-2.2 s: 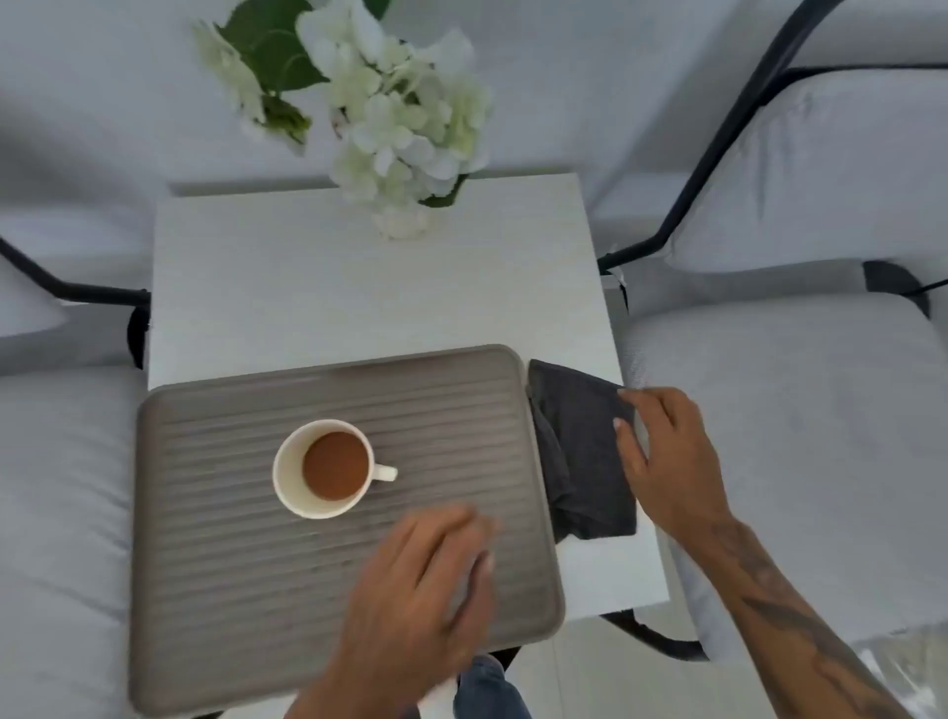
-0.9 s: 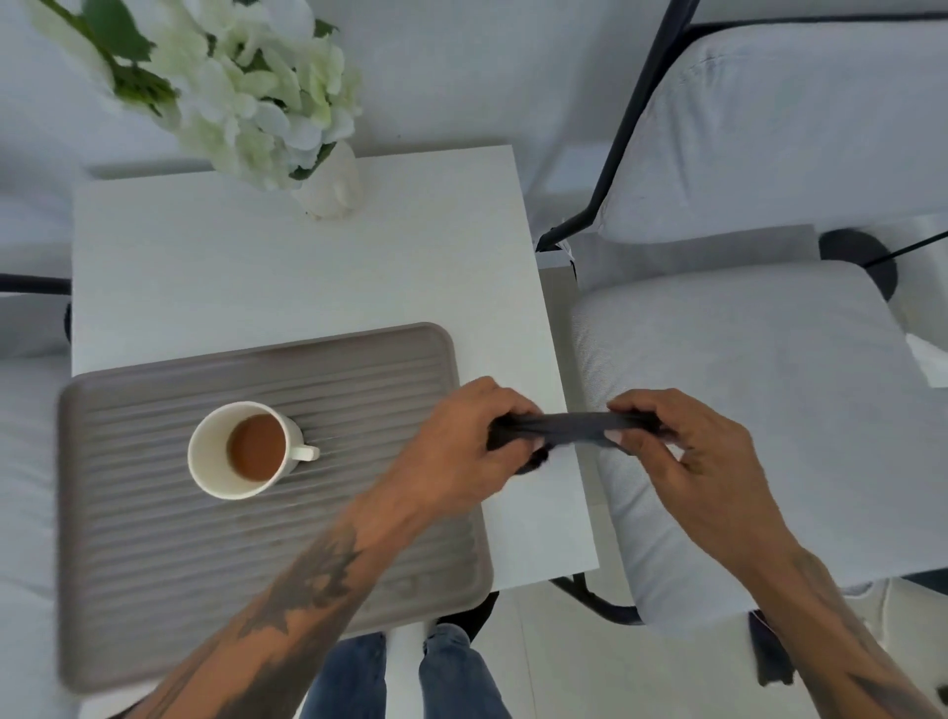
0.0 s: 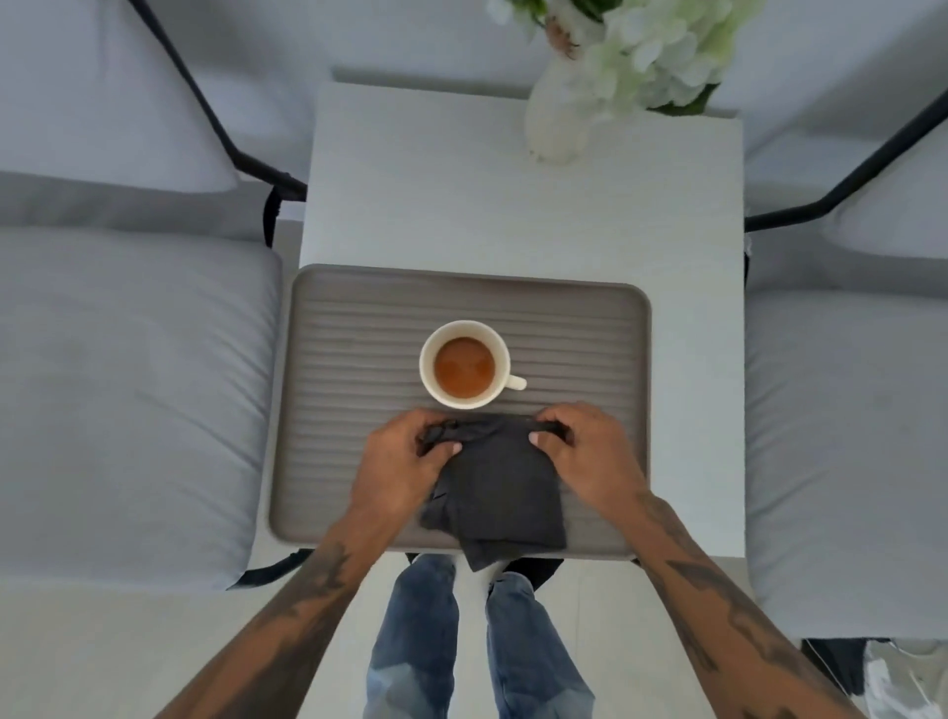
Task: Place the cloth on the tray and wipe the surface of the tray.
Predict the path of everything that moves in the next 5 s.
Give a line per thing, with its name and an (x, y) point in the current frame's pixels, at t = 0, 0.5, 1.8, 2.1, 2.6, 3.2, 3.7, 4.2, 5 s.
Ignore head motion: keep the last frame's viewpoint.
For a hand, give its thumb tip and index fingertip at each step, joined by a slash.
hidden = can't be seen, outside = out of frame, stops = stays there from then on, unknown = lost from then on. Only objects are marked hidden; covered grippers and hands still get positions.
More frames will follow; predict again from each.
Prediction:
dark gray cloth: (496, 486) (492, 488) (492, 488) (492, 488) (464, 465) (560, 467) (431, 443) (505, 421) (459, 393)
white cup of tea: (465, 365) (465, 365) (333, 305) stops
left hand: (454, 447)/(446, 423) (442, 393)/(426, 326) (329, 337)/(310, 279) (330, 448)/(322, 408) (396, 523)/(348, 429) (395, 511)/(346, 416) (395, 515)/(345, 419) stops
right hand: (537, 437)/(536, 424) (478, 388)/(491, 331) (339, 324)/(348, 272) (465, 443)/(478, 390) (428, 480)/(436, 425) (529, 469)/(537, 419) (409, 451)/(404, 398) (456, 425)/(466, 372) (417, 400)/(425, 351)

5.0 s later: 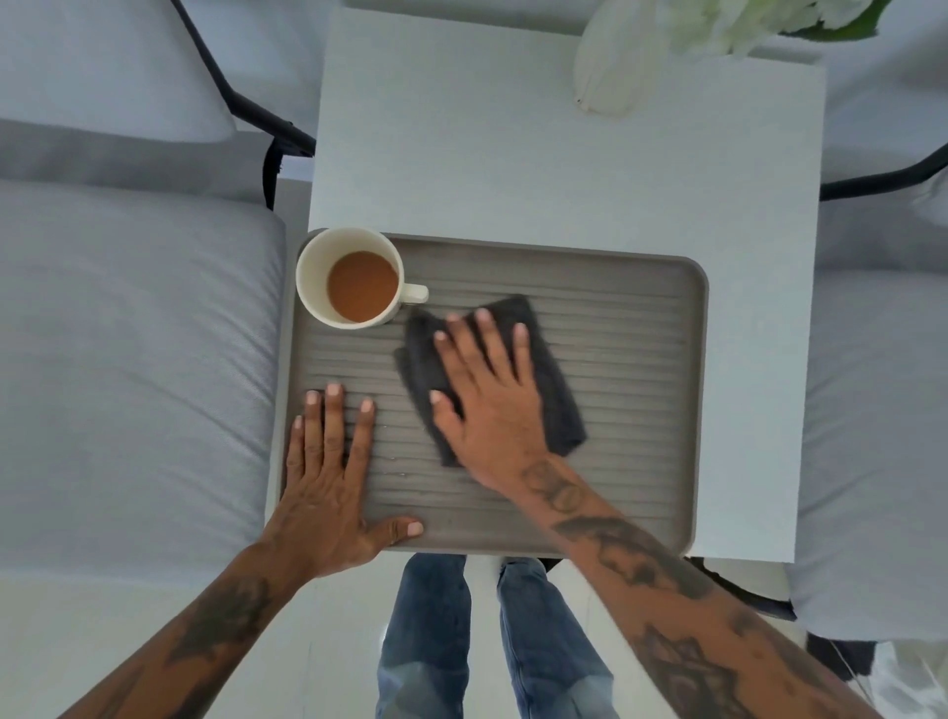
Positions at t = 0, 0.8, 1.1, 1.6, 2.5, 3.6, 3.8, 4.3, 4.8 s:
dark gray cloth: (489, 381) (493, 365) (590, 353) (626, 350) (536, 420) (549, 453) (584, 461) (493, 472) (472, 471)
left hand: (426, 518)/(362, 404) (425, 514)/(361, 404) (425, 516)/(363, 404) (424, 512)/(363, 404) (426, 514)/(364, 403) (437, 520)/(349, 391) (431, 533)/(353, 392) (430, 540)/(353, 392) (445, 522)/(359, 392)
right hand: (444, 390)/(453, 334) (461, 364)/(470, 307) (550, 328)/(581, 287) (602, 333)/(626, 290) (478, 424)/(500, 370) (530, 471)/(512, 419) (562, 479)/(540, 424) (498, 507)/(458, 472) (442, 504)/(403, 467)

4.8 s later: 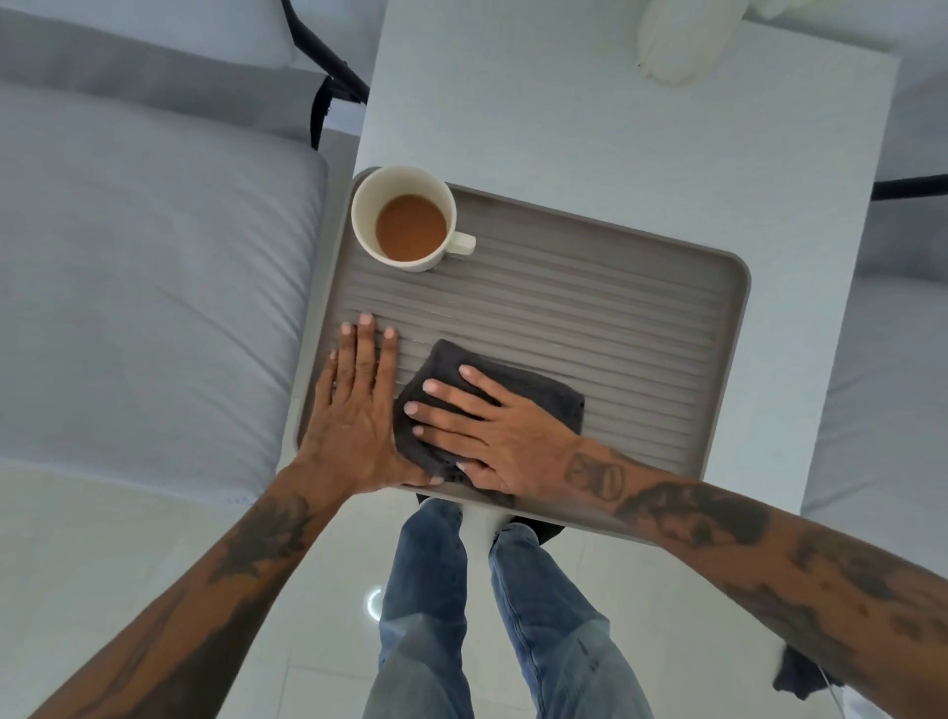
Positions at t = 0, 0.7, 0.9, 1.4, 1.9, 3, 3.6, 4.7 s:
dark gray cloth: (489, 418) (433, 405) (389, 394) (397, 395) (525, 429) (407, 412) (573, 445) (537, 421)
left hand: (456, 463)/(386, 333) (469, 423)/(416, 368) (436, 407)/(383, 354) (443, 418)/(404, 360) (567, 456)/(549, 400) (453, 438)/(438, 420) (591, 478)/(597, 455) (577, 448)/(559, 388)
right hand: (454, 450)/(420, 411) (619, 415)/(635, 367) (618, 414)/(634, 366) (618, 415)/(635, 367) (619, 412)/(632, 366) (630, 409)/(633, 364) (689, 416)/(688, 367) (668, 406)/(672, 358)

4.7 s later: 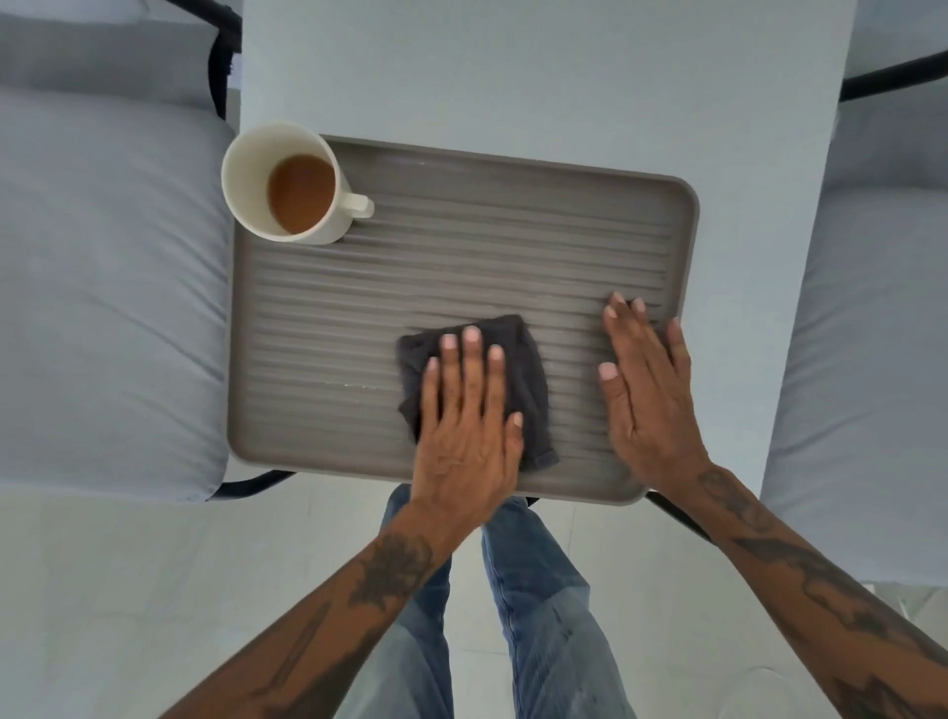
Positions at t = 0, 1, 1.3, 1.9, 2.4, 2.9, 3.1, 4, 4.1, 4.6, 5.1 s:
dark gray cloth: (476, 391) (327, 377) (478, 341) (422, 258) (564, 233) (453, 304) (390, 330) (415, 260) (452, 263) (355, 291) (393, 307)
gray-brown ribbed tray: (458, 319) (458, 319) (458, 319) (458, 319) (458, 319) (443, 368) (440, 371) (483, 302) (485, 296) (475, 293) (447, 278)
left hand: (520, 416)/(497, 354) (374, 390)/(326, 335) (517, 366)/(511, 302) (463, 258)/(436, 202) (593, 272)/(595, 219) (493, 323)/(478, 265) (431, 351)/(411, 293) (458, 293)/(447, 237) (498, 298)/(487, 240) (391, 336)/(375, 277) (445, 341)/(429, 284)
right hand: (613, 362)/(616, 309) (608, 362)/(620, 306) (610, 362)/(619, 307) (606, 360)/(620, 306) (605, 359)/(619, 303) (585, 365)/(583, 310) (589, 365)/(589, 311) (624, 358)/(648, 310) (626, 354)/(651, 307) (627, 340)/(646, 289) (610, 306)/(625, 251)

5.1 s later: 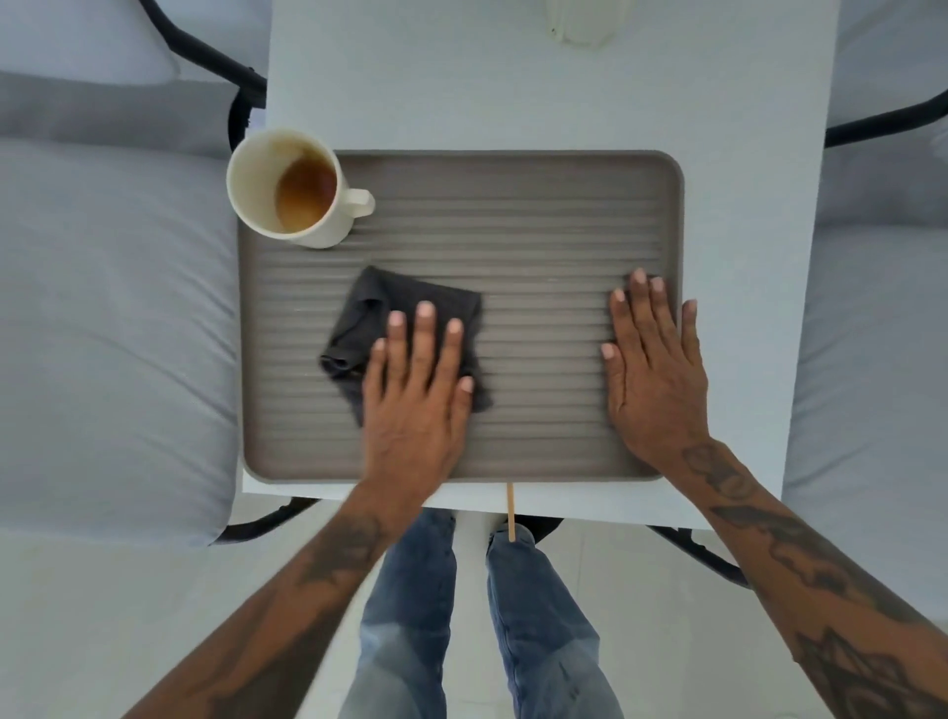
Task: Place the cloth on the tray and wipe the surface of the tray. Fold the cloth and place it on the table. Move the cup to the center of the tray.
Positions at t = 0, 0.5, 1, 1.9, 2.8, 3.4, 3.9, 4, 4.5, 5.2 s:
dark gray cloth: (406, 344) (405, 373) (370, 388) (776, 519) (756, 324) (737, 313) stops
white cup of tea: (289, 187) (289, 187) (289, 187) (289, 187) (289, 187) (289, 187) (294, 187) (296, 186) (363, 211) (471, 302)
left hand: (458, 377)/(442, 322) (439, 419)/(432, 364) (345, 338)/(299, 306) (718, 485)/(720, 458) (714, 442)/(716, 409) (136, 233)/(142, 200) (248, 190)/(259, 159) (256, 197)/(264, 165) (333, 229)/(326, 175) (445, 316)/(439, 263)
right hand: (619, 340)/(632, 288) (621, 340)/(633, 288) (445, 331)/(465, 296) (917, 510)/(854, 486) (788, 421)/(763, 396) (421, 173)/(413, 138) (310, 193)/(300, 170) (312, 193)/(301, 170) (393, 230)/(392, 189) (494, 319)/(498, 275)

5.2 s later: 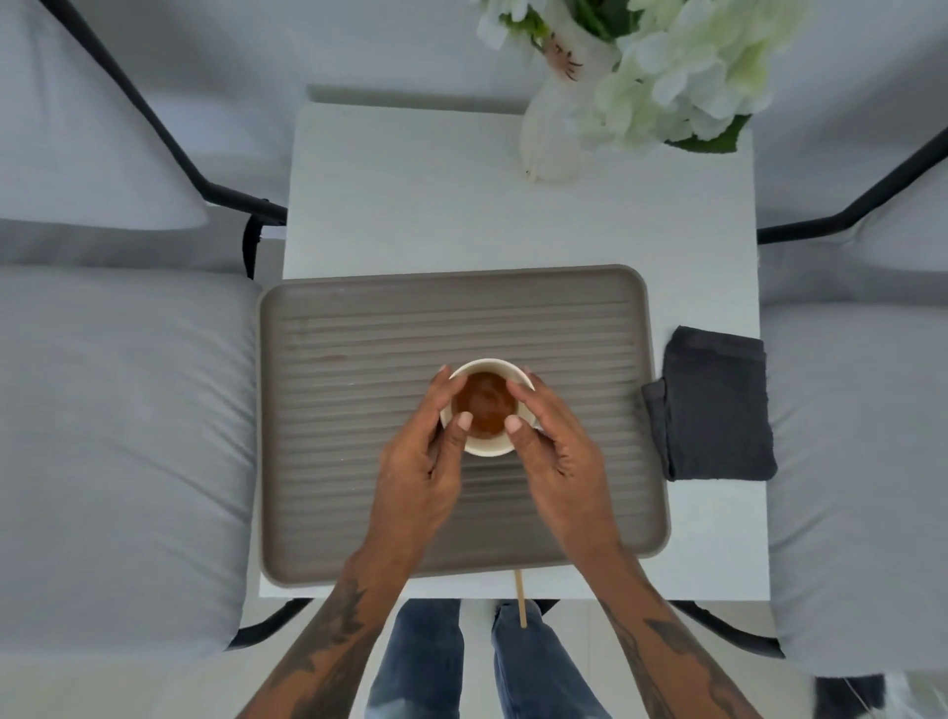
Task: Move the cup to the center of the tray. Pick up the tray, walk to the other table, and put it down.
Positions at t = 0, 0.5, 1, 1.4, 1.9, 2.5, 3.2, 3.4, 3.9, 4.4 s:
white cup of tea: (487, 406) (485, 415) (485, 415) (499, 406) (505, 417) hidden hidden hidden hidden hidden
gray-brown ribbed tray: (461, 421) (461, 421) (465, 429) (472, 426) (465, 450) hidden hidden hidden hidden hidden
left hand: (467, 423)/(459, 376) (283, 464)/(292, 433) (279, 458)/(294, 431) (266, 458)/(281, 417) (173, 471)/(186, 413) unknown
right hand: (511, 424)/(511, 384) (631, 416)/(627, 401) (660, 438)/(648, 403) (675, 430)/(659, 393) (727, 439)/(718, 401) unknown

